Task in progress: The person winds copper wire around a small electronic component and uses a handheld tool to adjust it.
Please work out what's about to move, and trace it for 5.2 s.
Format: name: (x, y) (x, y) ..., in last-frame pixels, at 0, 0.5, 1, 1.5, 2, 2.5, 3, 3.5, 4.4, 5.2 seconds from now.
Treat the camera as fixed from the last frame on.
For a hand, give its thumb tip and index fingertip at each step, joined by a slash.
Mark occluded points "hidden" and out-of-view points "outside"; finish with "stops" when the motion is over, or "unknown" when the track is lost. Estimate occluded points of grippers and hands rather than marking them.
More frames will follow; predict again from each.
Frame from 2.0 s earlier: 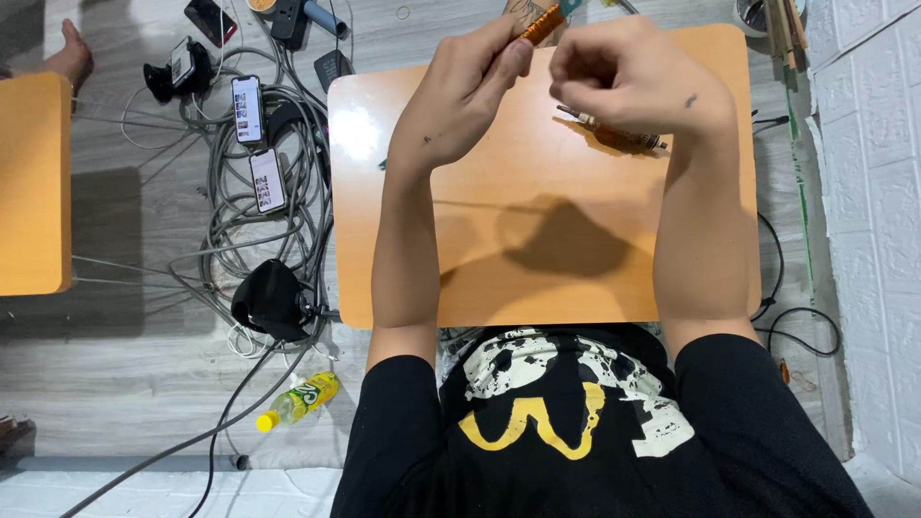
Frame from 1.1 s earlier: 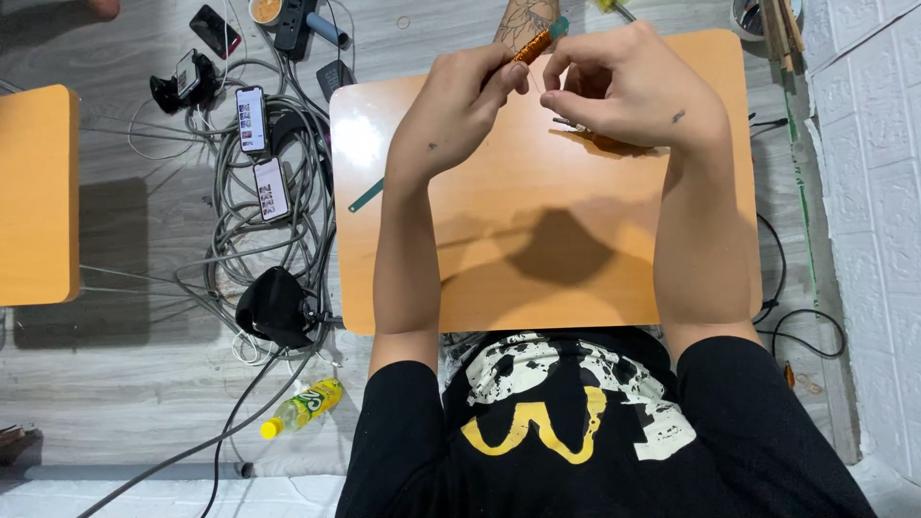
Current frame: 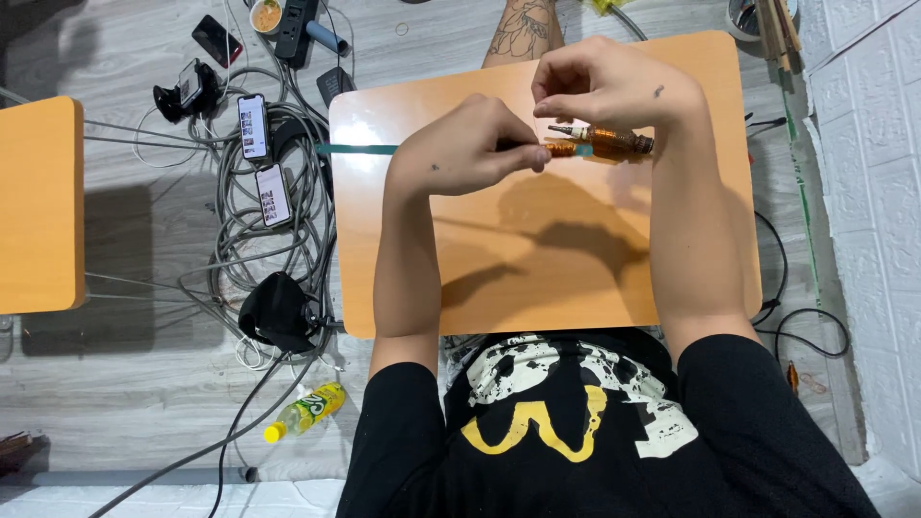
green saw blade wound with copper wire: (553, 148) (507, 67) (538, 69) (529, 106) (551, 104) (545, 134) (529, 82) (531, 149) (536, 128) (506, 51)
motor armature with copper windings: (607, 140) (586, 144) (589, 130) (587, 116) (584, 100) (592, 98) (597, 103) (605, 134) (641, 142) (679, 127)
left hand: (547, 157)/(521, 176) (493, 76)/(483, 105) (535, 77)/(522, 101) (533, 108)/(531, 126) (546, 115)/(533, 141) (533, 136)/(537, 156) (520, 90)/(519, 114) (525, 154)/(532, 166) (527, 132)/(520, 158) (509, 58)/(489, 93)
right hand: (541, 110)/(550, 116) (550, 126)/(554, 135) (544, 88)/(544, 90) (561, 115)/(558, 120) (556, 109)/(554, 109) (563, 113)/(558, 122) (556, 121)/(547, 121) (542, 112)/(536, 121) (539, 116)/(537, 124) (635, 60)/(631, 58)

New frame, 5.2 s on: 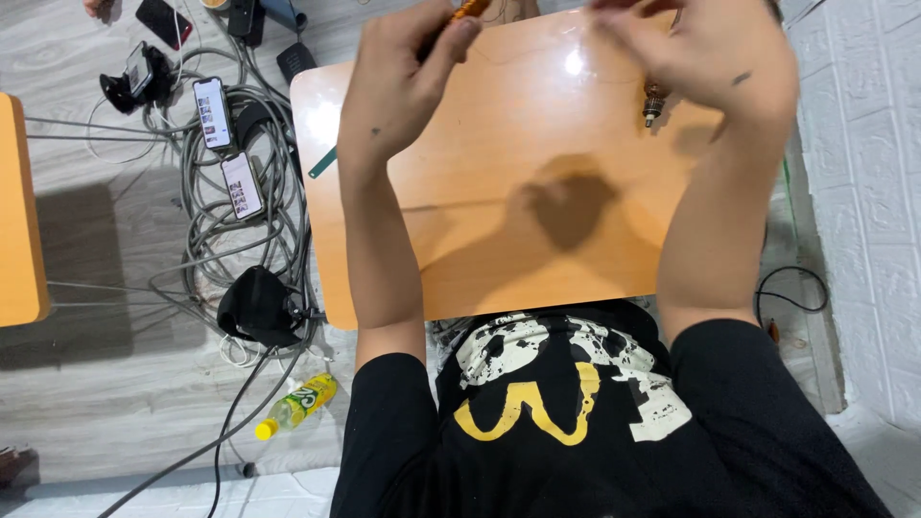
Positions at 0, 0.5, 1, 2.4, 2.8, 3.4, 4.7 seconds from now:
green saw blade wound with copper wire: (465, 11) outside outside outside (461, 8) (473, 18) (512, 25)
motor armature with copper windings: (656, 89) (664, 67) (573, 97) hidden (551, 88) stops
left hand: (468, 20)/(450, 62) (395, 0)/(396, 44) outside/(298, 53) outside/(450, 20) (475, 22)/(469, 38) (488, 23)/outside (495, 45)/(507, 7)
right hand: (607, 16)/(603, 14) (643, 71)/(678, 11) (566, 109)/(564, 87) (478, 16)/(462, 8) (500, 26)/(489, 9) (518, 16)/outside (509, 37)/(522, 13)

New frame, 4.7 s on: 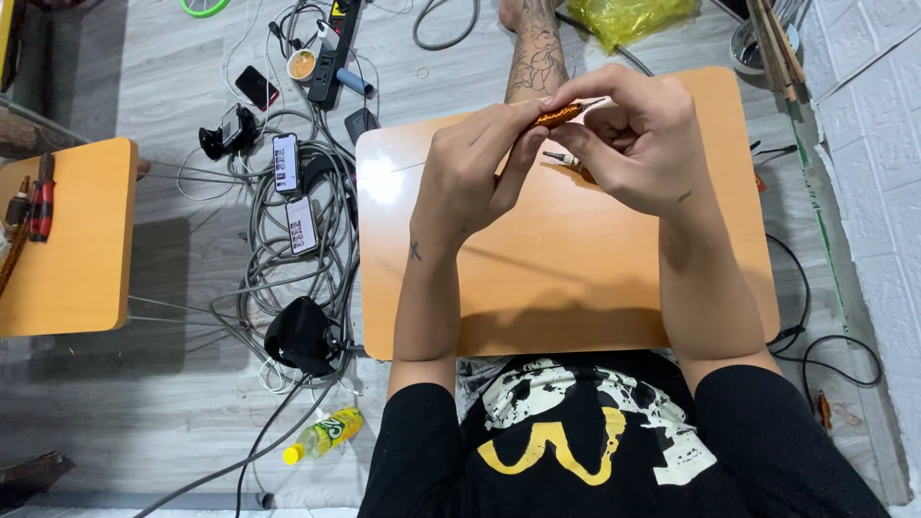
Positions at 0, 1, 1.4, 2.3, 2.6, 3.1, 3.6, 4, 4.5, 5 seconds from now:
green saw blade wound with copper wire: (551, 118) (525, 128) (528, 128) (541, 127) (544, 124) (542, 124) (530, 134) (527, 150) (526, 148) (534, 139)
left hand: (537, 132)/(547, 107) (538, 145)/(524, 119) (538, 139)/(535, 112) (525, 138)/(544, 114) (527, 134)/(549, 110) (526, 133)/(543, 128) (524, 140)/(526, 146) (529, 157)/(520, 169) (536, 152)/(539, 138) (539, 152)/(545, 126)
right hand: (548, 126)/(559, 110) (555, 127)/(539, 106) (554, 127)/(541, 110) (546, 129)/(545, 114) (549, 122)/(553, 111) (547, 123)/(554, 114) (538, 134)/(523, 95) (542, 138)/(536, 120) (546, 148)/(538, 134) (549, 138)/(540, 122)

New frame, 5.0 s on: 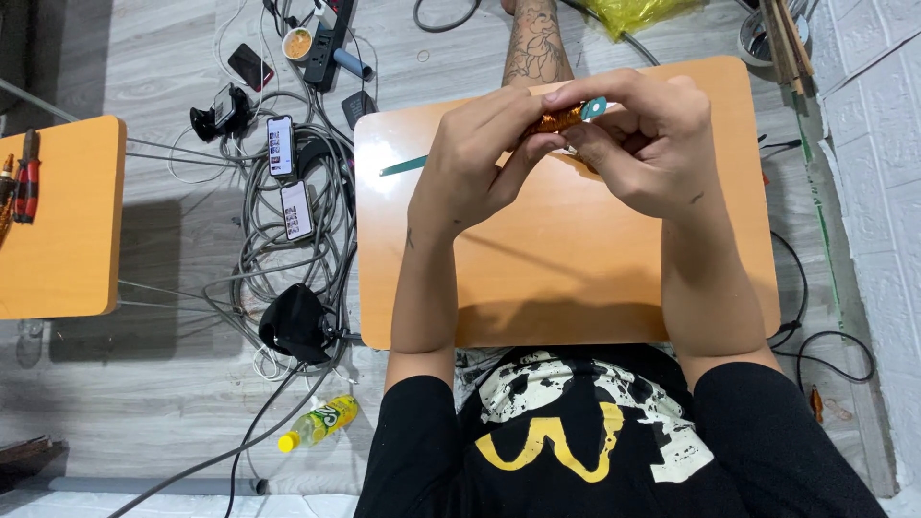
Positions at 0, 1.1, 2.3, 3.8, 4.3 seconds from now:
green saw blade wound with copper wire: (551, 122) (527, 110) (528, 129) (533, 124) (537, 153)
left hand: (557, 137)/(563, 109) (531, 120)/(529, 99) (535, 132)/(523, 126) (528, 130)/(514, 158) (528, 157)/(527, 176)
right hand: (566, 122)/(558, 104) (565, 105)/(573, 106) (555, 125)/(551, 120) (556, 136)/(559, 141) (545, 126)/(548, 132)

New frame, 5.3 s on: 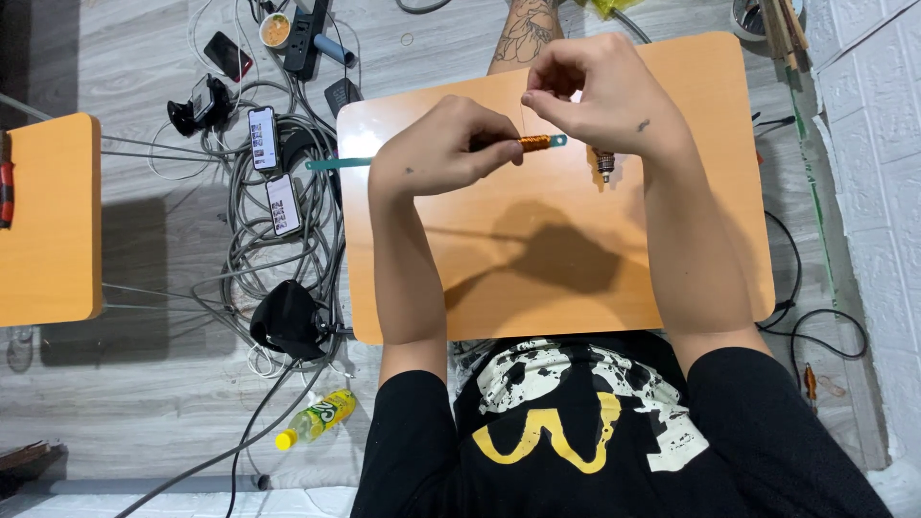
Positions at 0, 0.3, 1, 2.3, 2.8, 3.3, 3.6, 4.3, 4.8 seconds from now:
green saw blade wound with copper wire: (527, 144) (521, 90) (527, 132) (508, 79) (516, 105) (519, 123) (500, 65) (510, 90) (515, 108)
motor armature with copper windings: (604, 155) (604, 155) (604, 155) (604, 155) (604, 155) (604, 155) (604, 155) (619, 175) (602, 234)
left hand: (516, 148)/(513, 166) (510, 97)/(491, 124) (509, 138)/(514, 157) (495, 88)/(497, 114) (505, 114)/(508, 135) (509, 127)/(507, 152) (492, 73)/(494, 104) (499, 100)/(506, 122) (508, 110)/(501, 137)
right hand: (533, 96)/(537, 103) (540, 119)/(540, 125) (545, 102)/(546, 109) (535, 115)/(536, 121) (530, 111)/(527, 113) (534, 106)/(535, 110) (530, 107)/(530, 113) (544, 87)/(531, 83) (537, 96)/(541, 106)

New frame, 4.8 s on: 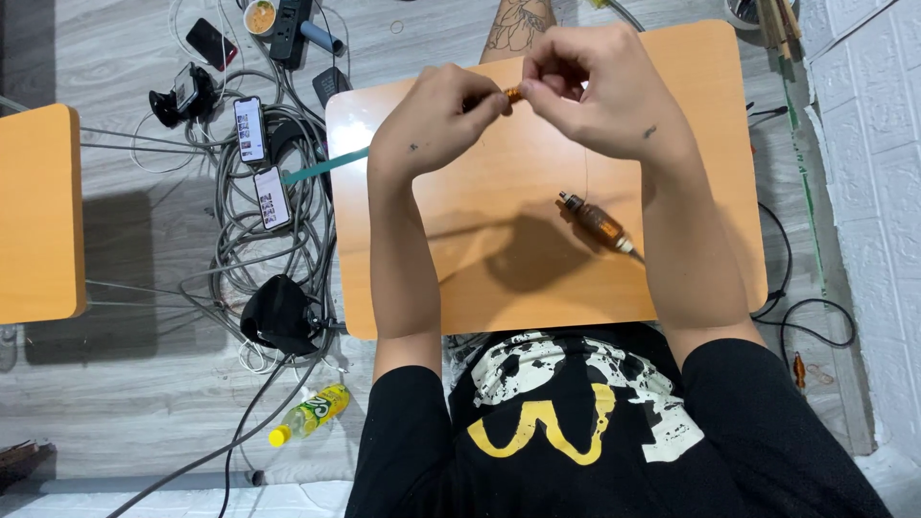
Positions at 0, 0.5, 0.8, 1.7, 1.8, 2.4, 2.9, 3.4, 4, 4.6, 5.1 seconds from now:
green saw blade wound with copper wire: (508, 96) (494, 70) (512, 120) (488, 80) (498, 108) (485, 57) (507, 132) (488, 47) (492, 76) (518, 121) (496, 76)
motor armature with copper windings: (599, 226) (541, 263) (511, 265) (472, 268) stops
left hand: (501, 99)/(494, 127) (485, 76)/(490, 108) (495, 121)/(498, 150) (475, 86)/(483, 119) (485, 113)/(489, 143) (472, 67)/(469, 107) (489, 137)/(496, 155) (476, 63)/(478, 92) (482, 86)/(487, 109) (504, 130)/(466, 143) (485, 91)/(489, 113)
right hand: (531, 84)/(535, 95) (514, 77)/(512, 82) (524, 55)/(527, 59) (508, 80)/(503, 85) (508, 77)/(512, 86) (515, 109)/(519, 116) (517, 77)/(527, 84) (518, 91)/(522, 103) (525, 76)/(529, 81) (522, 76)/(529, 84) (512, 91)/(515, 91)

